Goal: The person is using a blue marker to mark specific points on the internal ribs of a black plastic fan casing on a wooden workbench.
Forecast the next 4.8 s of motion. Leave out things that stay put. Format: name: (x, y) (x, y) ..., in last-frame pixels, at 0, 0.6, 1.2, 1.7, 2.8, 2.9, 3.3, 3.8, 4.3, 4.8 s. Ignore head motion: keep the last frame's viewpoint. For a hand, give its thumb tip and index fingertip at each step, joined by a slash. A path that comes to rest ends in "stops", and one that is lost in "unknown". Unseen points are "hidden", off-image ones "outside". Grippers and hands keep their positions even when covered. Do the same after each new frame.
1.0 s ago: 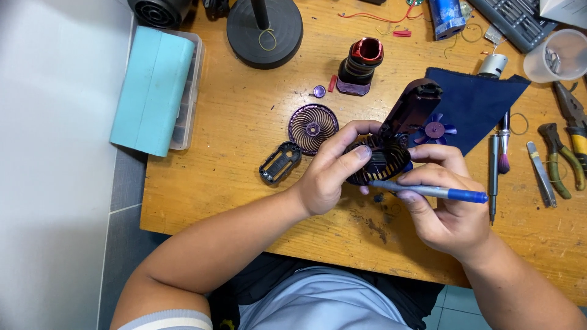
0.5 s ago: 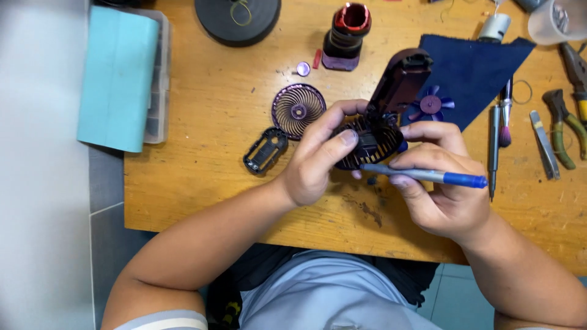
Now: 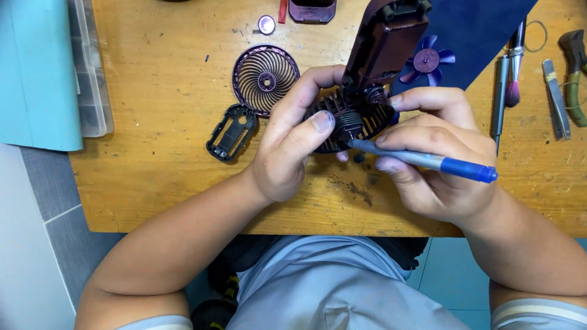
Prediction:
black plastic fan casing with handle: (361, 99) (361, 98) (365, 99) (366, 98) (360, 101) (359, 102) (349, 97) (343, 104) stops
blue and silver marker: (422, 159) (414, 163) (419, 153) (421, 155) (426, 166) (418, 169) (454, 164) (443, 196) (394, 191) (392, 188)
left hand: (329, 117)/(352, 80) (330, 115)/(353, 81) (332, 114)/(354, 80) (331, 113)/(355, 80) (326, 120)/(350, 80) (326, 121)/(350, 83) (316, 103)/(346, 80) (305, 92)/(349, 83) (299, 98)/(349, 68) (303, 103)/(348, 68)
right hand: (384, 164)/(384, 146) (377, 166)/(376, 146) (382, 155)/(381, 144) (385, 160)/(385, 146) (384, 169)/(383, 151) (381, 169)/(381, 151) (402, 169)/(402, 147) (398, 190)/(402, 168) (365, 179)/(368, 169) (364, 182)/(365, 167)

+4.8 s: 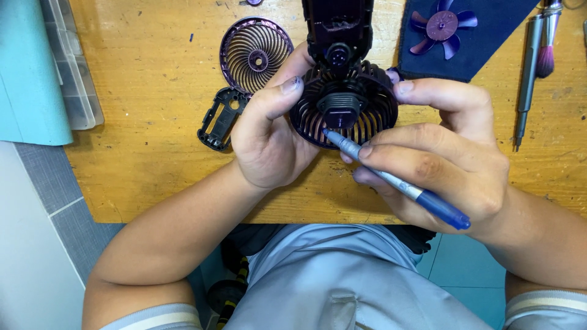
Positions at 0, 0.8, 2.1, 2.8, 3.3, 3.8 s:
black plastic fan casing with handle: (341, 82) (345, 82) (347, 82) (348, 80) (347, 80) (351, 65)
blue and silver marker: (395, 180) (389, 172) (413, 173) (373, 180) (374, 176) (379, 170)
left hand: (295, 85)/(346, 42) (298, 83)/(344, 54) (305, 86)/(341, 58) (302, 85)/(348, 41) (306, 88)/(350, 43) (314, 79)/(343, 39)
right hand: (364, 173)/(365, 156) (359, 166)/(363, 150) (375, 165)/(376, 146) (350, 165)/(351, 159) (351, 166)/(351, 156) (353, 167)/(352, 153)

